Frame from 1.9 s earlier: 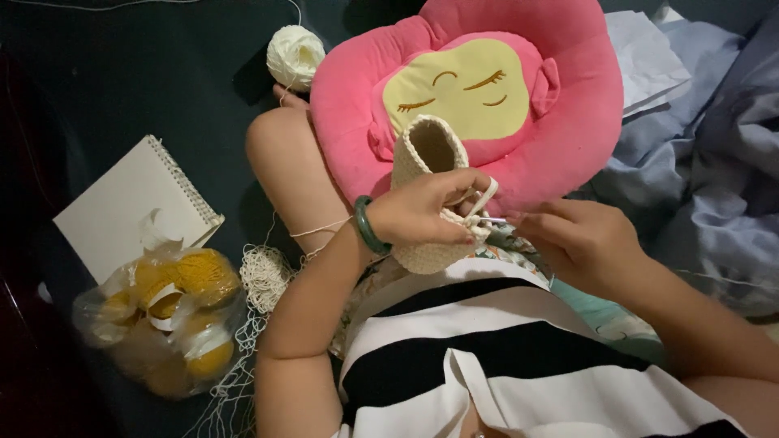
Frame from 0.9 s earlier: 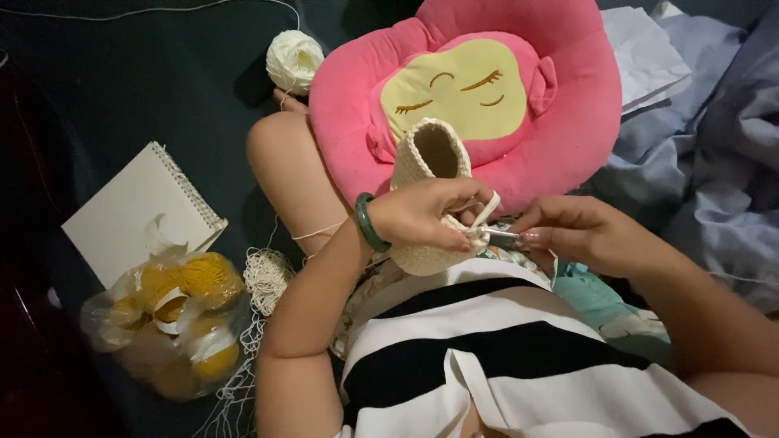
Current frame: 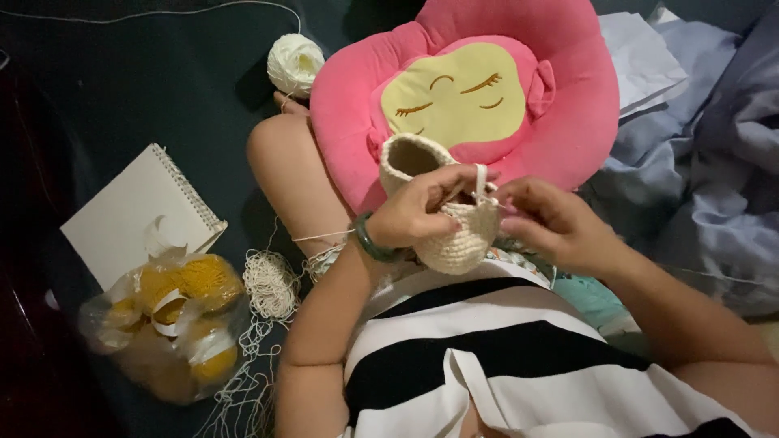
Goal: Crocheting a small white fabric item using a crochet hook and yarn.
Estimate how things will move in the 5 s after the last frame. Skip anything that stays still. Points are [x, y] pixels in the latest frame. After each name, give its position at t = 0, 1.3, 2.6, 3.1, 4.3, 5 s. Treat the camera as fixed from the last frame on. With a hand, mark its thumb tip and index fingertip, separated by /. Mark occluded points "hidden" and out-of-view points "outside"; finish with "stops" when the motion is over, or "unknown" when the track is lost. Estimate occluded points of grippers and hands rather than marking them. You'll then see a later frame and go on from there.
cream crocheted pouch: [444, 213] [438, 205] [437, 208] [431, 199] [412, 171] [396, 149]
crochet hook: [499, 204] [489, 204] [496, 207] [491, 194] [457, 212] [450, 196]
white working yarn strand: [481, 183] [438, 186] [329, 229] [442, 189] [450, 183] [450, 176]
left hand: [463, 228]/[490, 177] [455, 218]/[444, 166] [458, 191]/[457, 200] [429, 218]/[421, 200] [433, 224]/[447, 170] [442, 201]/[457, 177]
right hand: [507, 227]/[493, 202] [489, 221]/[481, 207] [484, 233]/[482, 223] [492, 210]/[468, 178] [489, 217]/[462, 206] [481, 218]/[460, 207]

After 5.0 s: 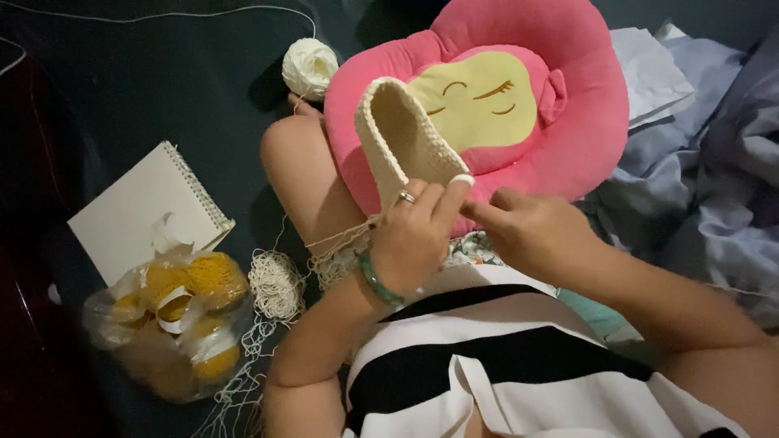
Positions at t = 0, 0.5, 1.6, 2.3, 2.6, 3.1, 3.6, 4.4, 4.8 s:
cream crocheted pouch: [408, 152] [401, 172] [434, 179] [442, 189] [439, 180] [445, 182] [442, 199] [411, 157] [415, 155]
crochet hook: [459, 200] [454, 191] [471, 201] [490, 208] [500, 213] [513, 233] [484, 211] [460, 190] [466, 181]
white working yarn strand: [461, 180] [429, 168] [446, 189] [458, 185] [477, 190] [487, 209] [461, 195] [447, 175] [441, 160]
left hand: [452, 204]/[468, 181] [444, 205]/[432, 164] [459, 212]/[461, 188] [466, 230]/[456, 216] [461, 233]/[456, 221] [474, 245]/[472, 234] [454, 239]/[470, 205] [447, 201]/[458, 184] [461, 193]/[450, 158]
right hand: [489, 223]/[469, 212] [460, 202]/[467, 188] [487, 215]/[468, 200] [509, 218]/[504, 208] [520, 221]/[520, 211] [547, 245]/[539, 236] [513, 225]/[485, 210] [504, 215]/[465, 194] [476, 192]/[477, 178]

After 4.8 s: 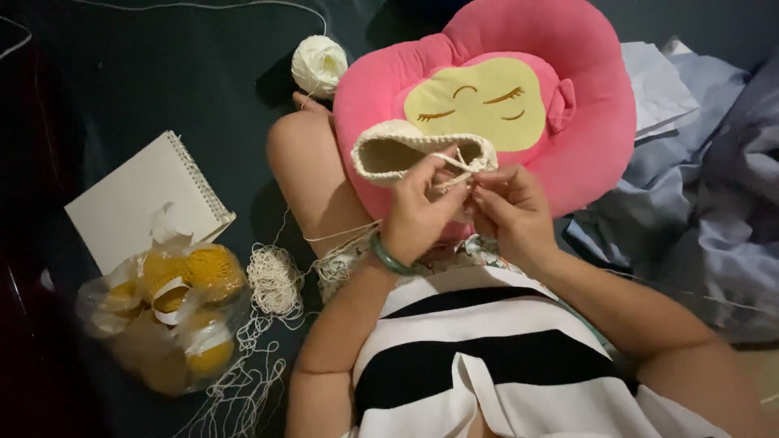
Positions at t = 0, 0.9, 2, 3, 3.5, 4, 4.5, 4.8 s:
cream crocheted pouch: [424, 155] [430, 167] [448, 177] [446, 184] stops
crochet hook: [472, 183] [474, 193] [504, 213] [494, 217] stops
white working yarn strand: [450, 161] [458, 178] [474, 182] [466, 189] [454, 183] [457, 187] [455, 181] [450, 179]
left hand: [468, 194]/[459, 159] [468, 211]/[468, 189] [479, 222]/[477, 207] [471, 206]/[484, 194] [476, 188]/[465, 213] [472, 189]/[481, 198] [468, 185]/[469, 200] [464, 188]/[465, 194]
right hand: [482, 194]/[484, 180] [498, 214]/[476, 191] [510, 219]/[506, 205] [505, 226]/[500, 213] [508, 227]/[494, 218] [500, 223]/[496, 212] [506, 228]/[496, 219] [500, 230]/[492, 218]

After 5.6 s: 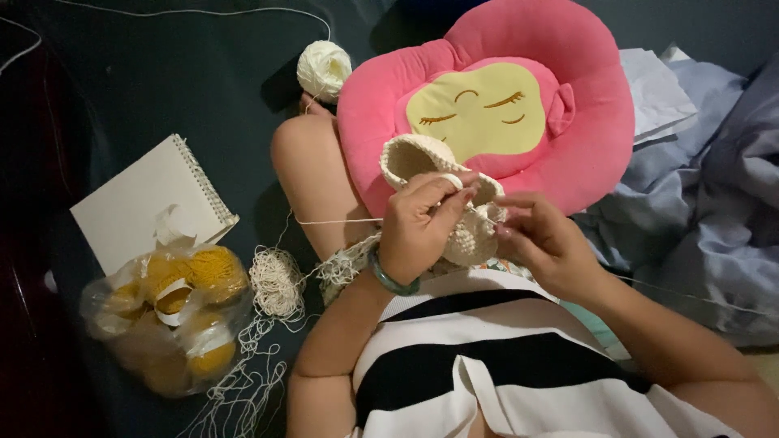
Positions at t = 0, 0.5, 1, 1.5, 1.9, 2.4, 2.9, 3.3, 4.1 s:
crochet hook: [497, 223] [479, 220] [462, 217] [445, 215] [450, 216] [451, 222] [492, 225] [500, 219] [522, 238]
white working yarn strand: [453, 181] [471, 208] [447, 225] [377, 217] [440, 220] [426, 209] [465, 203] [481, 204] [498, 223]
left hand: [470, 191]/[476, 181] [489, 218]/[492, 218] [464, 235]/[479, 223] [373, 243]/[356, 242] [446, 224]/[442, 208] [437, 231]/[443, 213] [471, 233]/[467, 206] [473, 239]/[485, 204] [485, 250]/[490, 233]
right hand: [504, 237]/[490, 201] [505, 241]/[476, 221] [478, 242]/[457, 234] [486, 241]/[452, 215] [492, 244]/[456, 216] [482, 246]/[458, 219] [508, 236]/[491, 217] [530, 233]/[505, 217] [558, 251]/[541, 236]

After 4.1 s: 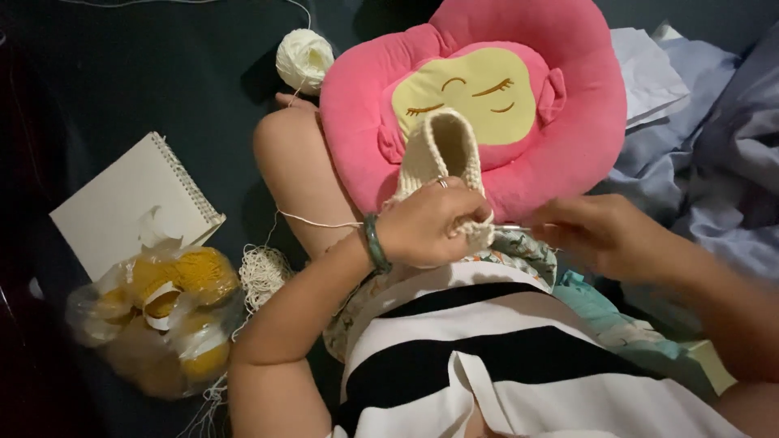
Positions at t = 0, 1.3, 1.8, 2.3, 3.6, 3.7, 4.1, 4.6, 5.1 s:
cream crocheted pouch: [444, 173] [391, 147] [403, 145] [406, 166] [439, 188] stops
crochet hook: [511, 227] [437, 185] [445, 180] [468, 200] [484, 206] [486, 206] [497, 213] [474, 213] [459, 215]
white working yarn strand: [487, 213] [426, 173] [416, 162] [442, 188] [452, 183] [458, 185] [473, 194] [479, 191] [446, 191]
left hand: [474, 240]/[479, 224] [427, 198]/[439, 176] [434, 186]/[422, 166] [431, 211]/[442, 195] [450, 221]/[450, 211] [453, 225]/[454, 212] [454, 228]/[455, 225] [470, 230]/[472, 220] [446, 225]/[450, 202]
right hand: [548, 239]/[530, 225] [484, 213]/[446, 192] [450, 187]/[458, 165] [500, 215]/[481, 200] [506, 212]/[495, 202] [511, 214]/[499, 206] [527, 220]/[511, 208] [514, 229]/[487, 208] [515, 226]/[466, 217]

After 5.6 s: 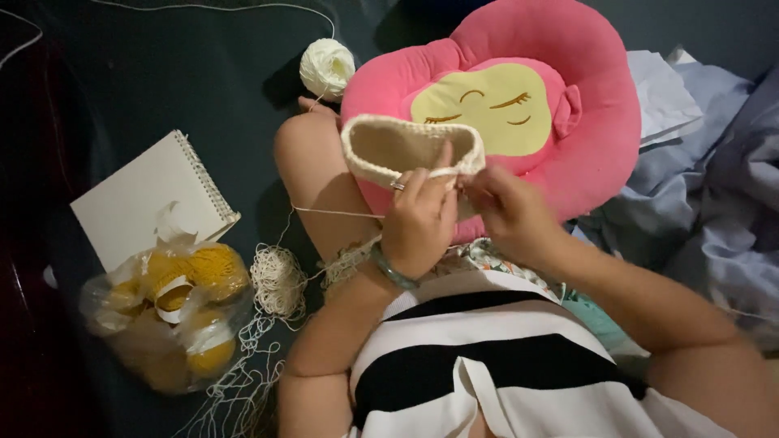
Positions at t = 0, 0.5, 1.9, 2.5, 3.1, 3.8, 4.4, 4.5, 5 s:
cream crocheted pouch: [414, 153] [426, 173] [444, 181] [449, 183] [452, 193] [461, 201] [484, 156] [481, 159] [472, 173]
crochet hook: [463, 183] [467, 199] [488, 213] [503, 237] [494, 225] [505, 207] [504, 102] [495, 107] [477, 140]
white working yarn strand: [443, 173] [439, 177] [465, 193] [484, 220] [481, 202] [433, 210] [349, 167] [345, 173] [322, 273]
left hand: [453, 190]/[455, 164] [448, 213]/[456, 192] [466, 244]/[490, 184] [460, 257]/[513, 215] [457, 258]/[490, 219] [372, 215]/[405, 194] [224, 215]/[228, 217] [208, 229]/[212, 228] [140, 401]/[152, 400]
right hand: [473, 192]/[459, 187] [502, 208]/[475, 199] [516, 224]/[497, 216] [538, 241]/[516, 230] [514, 225]/[489, 210] [551, 224]/[521, 203] [537, 128]/[522, 105] [529, 132]/[513, 110] [512, 157]/[493, 137]

